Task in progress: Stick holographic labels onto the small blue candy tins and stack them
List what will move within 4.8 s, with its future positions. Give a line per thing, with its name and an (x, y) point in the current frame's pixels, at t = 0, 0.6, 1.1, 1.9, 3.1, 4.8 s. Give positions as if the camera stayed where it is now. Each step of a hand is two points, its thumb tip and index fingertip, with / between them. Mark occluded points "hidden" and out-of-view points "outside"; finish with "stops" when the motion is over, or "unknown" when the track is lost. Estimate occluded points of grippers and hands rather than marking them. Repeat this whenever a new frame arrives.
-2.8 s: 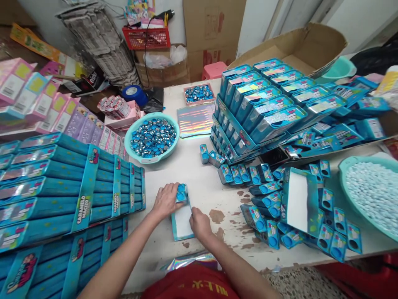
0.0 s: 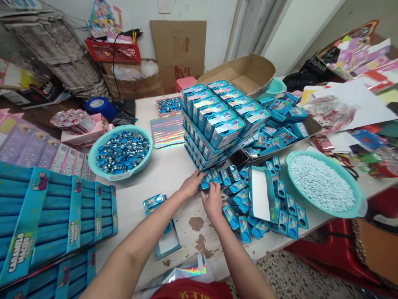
bunch of small blue candy tins: (206, 180) (201, 200) (169, 245) (175, 229) stops
bunch of three blue candy tins: hidden hidden (240, 222) (240, 222) (240, 222) (211, 230)
left hand: (200, 183)/(206, 172) (198, 200)/(206, 188) (170, 255)/(167, 221) (179, 238)/(173, 216) (200, 216)/(207, 202) (208, 252)/(217, 216)
right hand: (205, 190)/(209, 181) (198, 207)/(205, 187) unknown

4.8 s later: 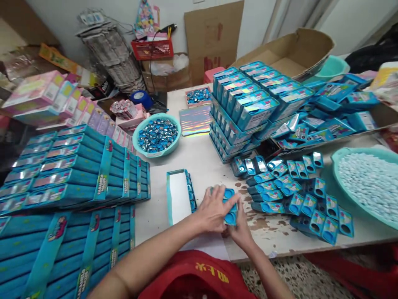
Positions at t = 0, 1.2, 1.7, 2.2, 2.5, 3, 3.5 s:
bunch of three blue candy tins: (229, 207) (175, 178) stops
bunch of three blue candy tins: (269, 198) (269, 195) (249, 202) (249, 206) (243, 204) (243, 208) (237, 205)
left hand: (224, 223)/(236, 195) (264, 198)/(258, 184) (234, 208)/(237, 203) (236, 207)/(246, 203) (238, 220)/(259, 207) (234, 218)/(253, 198) (234, 227)/(240, 191)

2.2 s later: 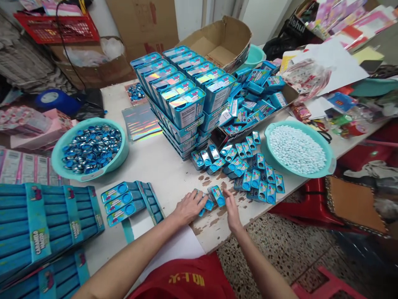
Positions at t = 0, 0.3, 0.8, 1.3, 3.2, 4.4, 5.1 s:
bunch of three blue candy tins: (211, 199) (206, 199) (208, 203) (196, 209) (139, 229) stops
left hand: (201, 205)/(209, 197) (205, 217)/(219, 198) (201, 216)/(213, 191) (196, 234)/(195, 194) (114, 228)/(131, 220) (172, 261)/(172, 254) (188, 241)/(189, 239)
right hand: (227, 195)/(223, 187) (212, 189)/(205, 186) (216, 195)/(213, 183) (222, 205)/(219, 196) (170, 195)/(165, 194) (195, 237)/(193, 238) (200, 242)/(187, 234)

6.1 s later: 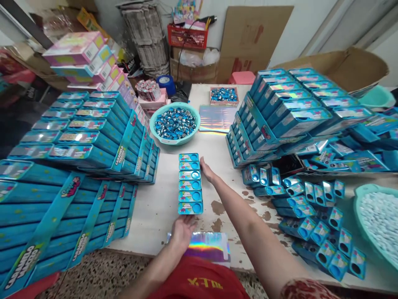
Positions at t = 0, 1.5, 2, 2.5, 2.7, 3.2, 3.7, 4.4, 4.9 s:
blue cardboard display tray: (190, 188) (205, 186) stops
bunch of three blue candy tins: (190, 166) (220, 195) stops
bunch of three blue candy tins: (190, 197) (218, 164) stops
holographic label sheet: (202, 246) (202, 246) (196, 241) (200, 245) stops
small holographic label: hidden hidden hidden hidden (223, 239) (218, 216) (220, 207) (224, 207) (224, 207)
left hand: (187, 214)/(188, 209) (201, 173)/(212, 176) (215, 230)/(213, 232) (215, 230)/(213, 233) (211, 227)/(213, 227) (213, 219)/(213, 209) (208, 203)/(209, 198) (210, 233)/(211, 238) (209, 229)/(210, 235)

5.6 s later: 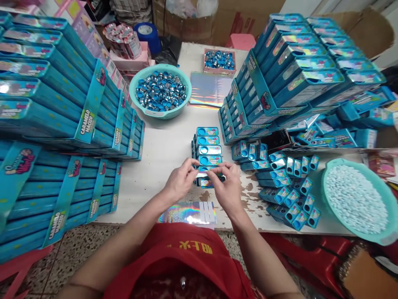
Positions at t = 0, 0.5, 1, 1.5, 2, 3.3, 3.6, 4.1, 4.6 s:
small holographic label: hidden hidden hidden hidden (209, 203) (209, 161) stops
left hand: (197, 171)/(200, 166) (198, 167)/(198, 166) (192, 208)/(191, 206) (189, 203)/(192, 206) (207, 207)/(206, 201) (188, 206)/(187, 207) (186, 203)/(187, 207) (186, 203)/(187, 208) (186, 196)/(189, 201)
right hand: (210, 171)/(211, 173) (214, 167)/(221, 165) (205, 202)/(205, 200) (198, 212)/(197, 213) (213, 199)/(216, 202) (197, 206)/(197, 201) (195, 211)/(190, 203) (194, 215)/(188, 206) (198, 212)/(201, 215)

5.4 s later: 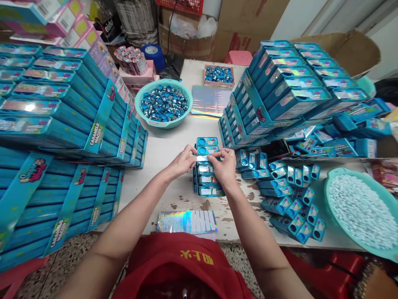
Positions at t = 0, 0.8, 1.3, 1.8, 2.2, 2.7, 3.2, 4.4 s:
small holographic label: hidden hidden hidden (186, 223) (196, 211) (202, 150) (210, 150) (207, 151)
left hand: (198, 158)/(197, 155) (199, 174)/(197, 163) (182, 213)/(185, 217) (181, 213)/(184, 216) (194, 214)/(194, 215) (193, 148)/(196, 145) (189, 158)/(188, 158) (180, 209)/(186, 205)
right hand: (209, 155)/(212, 156) (216, 156)/(221, 152) (191, 221)/(187, 212) (190, 220)/(189, 223) (199, 210)/(202, 213) (208, 147)/(210, 148) (221, 145)/(225, 143) (188, 221)/(189, 224)

